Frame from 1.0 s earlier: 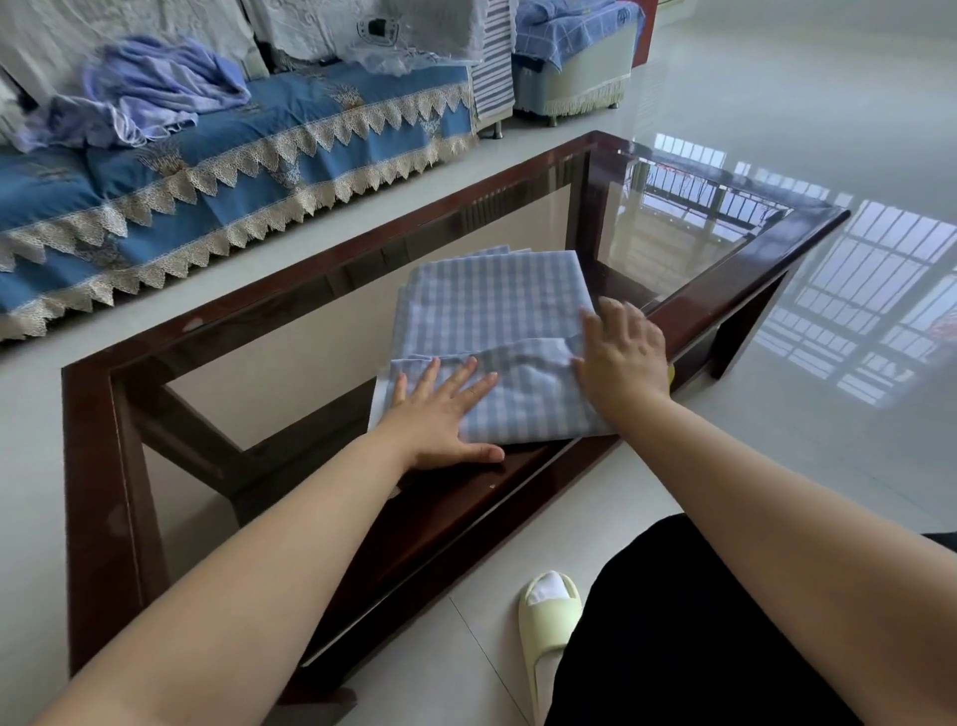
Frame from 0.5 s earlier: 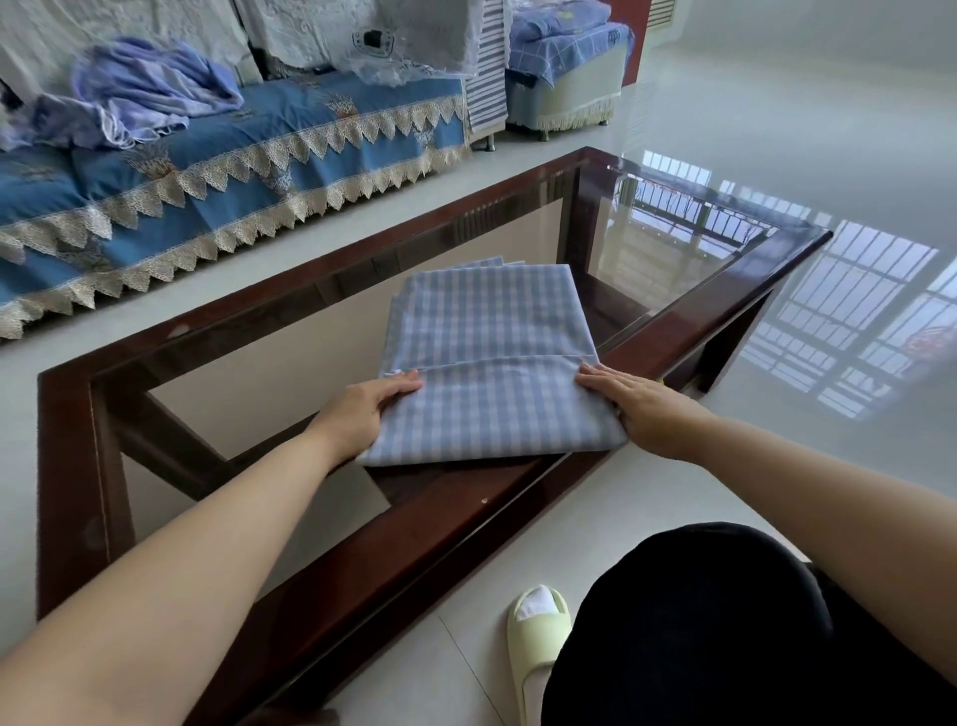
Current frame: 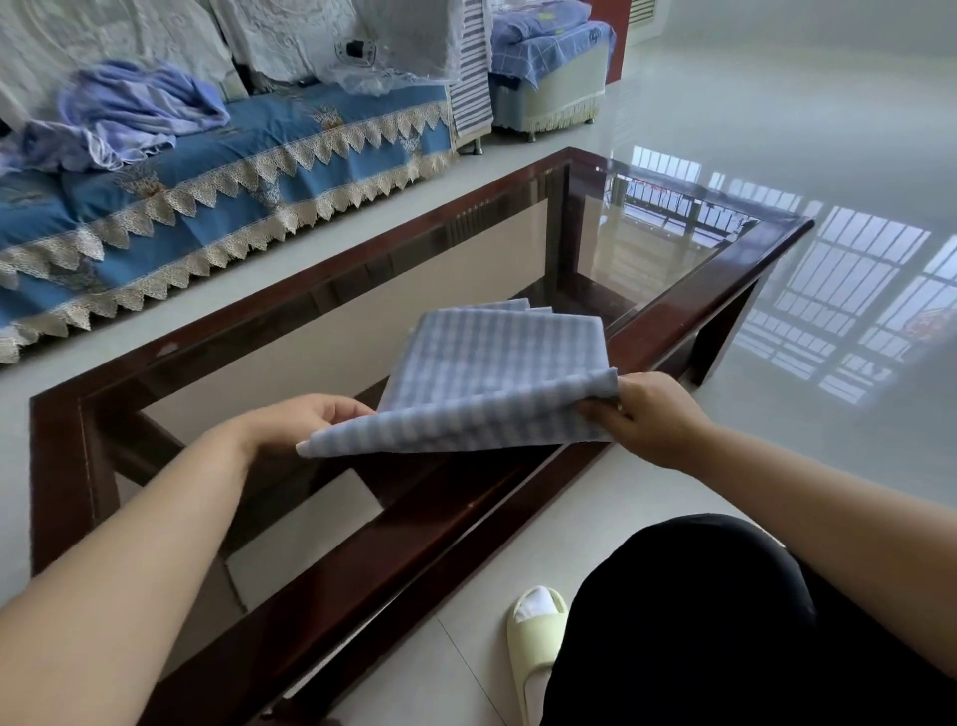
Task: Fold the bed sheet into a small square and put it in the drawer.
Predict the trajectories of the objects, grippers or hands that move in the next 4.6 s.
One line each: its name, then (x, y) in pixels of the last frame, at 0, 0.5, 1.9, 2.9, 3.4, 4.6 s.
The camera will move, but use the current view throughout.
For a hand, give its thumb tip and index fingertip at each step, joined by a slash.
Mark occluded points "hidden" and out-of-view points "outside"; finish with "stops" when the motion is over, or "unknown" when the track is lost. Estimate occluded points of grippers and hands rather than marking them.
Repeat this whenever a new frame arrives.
blue and white checked bed sheet: (490, 383) (508, 363) (522, 352) hidden outside outside
left hand: (362, 454)/(385, 443) (402, 367)/(406, 388) (470, 354)/(433, 329) outside outside outside
right hand: (584, 401)/(591, 404) (613, 341)/(598, 363) (565, 351)/(623, 324) outside outside outside

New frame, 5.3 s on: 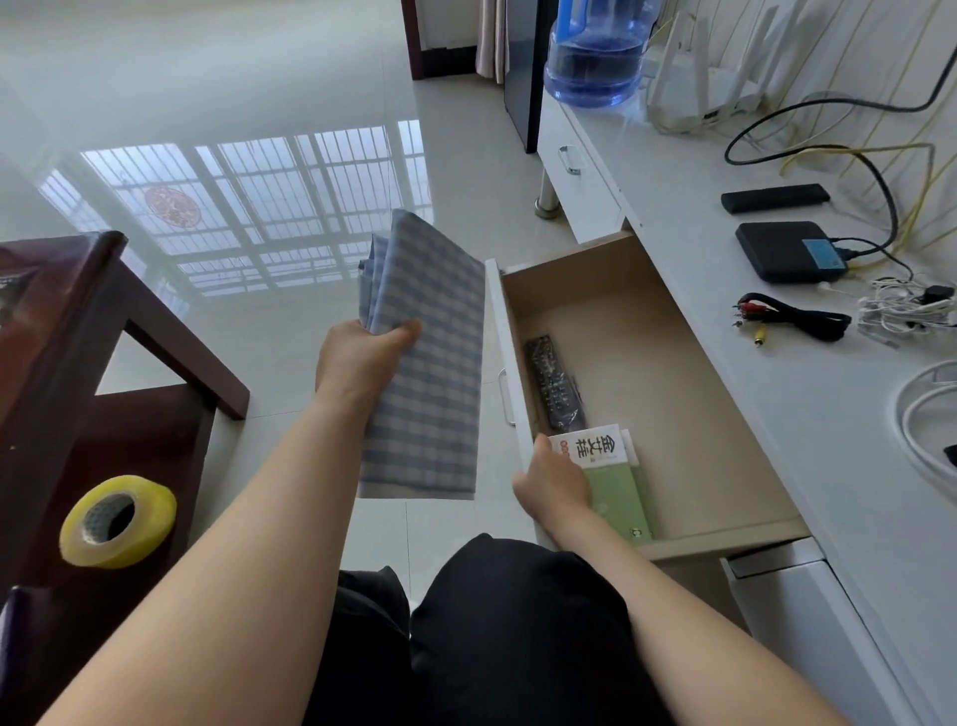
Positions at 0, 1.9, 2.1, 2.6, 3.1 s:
blue and white checked bed sheet: (426, 364) (788, 378) (788, 378) (788, 378) hidden
white cabinet drawer: (516, 395) (537, 410) (554, 398) (610, 384) (708, 386)
left hand: (420, 322)/(406, 335) (539, 379)/(530, 388) (546, 347)/(550, 375) (617, 323)/(611, 361) (701, 303)/(684, 341)
right hand: (531, 468)/(538, 447) (747, 381)/(724, 355) (746, 371)/(727, 355) (763, 351)/(736, 336) (754, 352)/(740, 331)

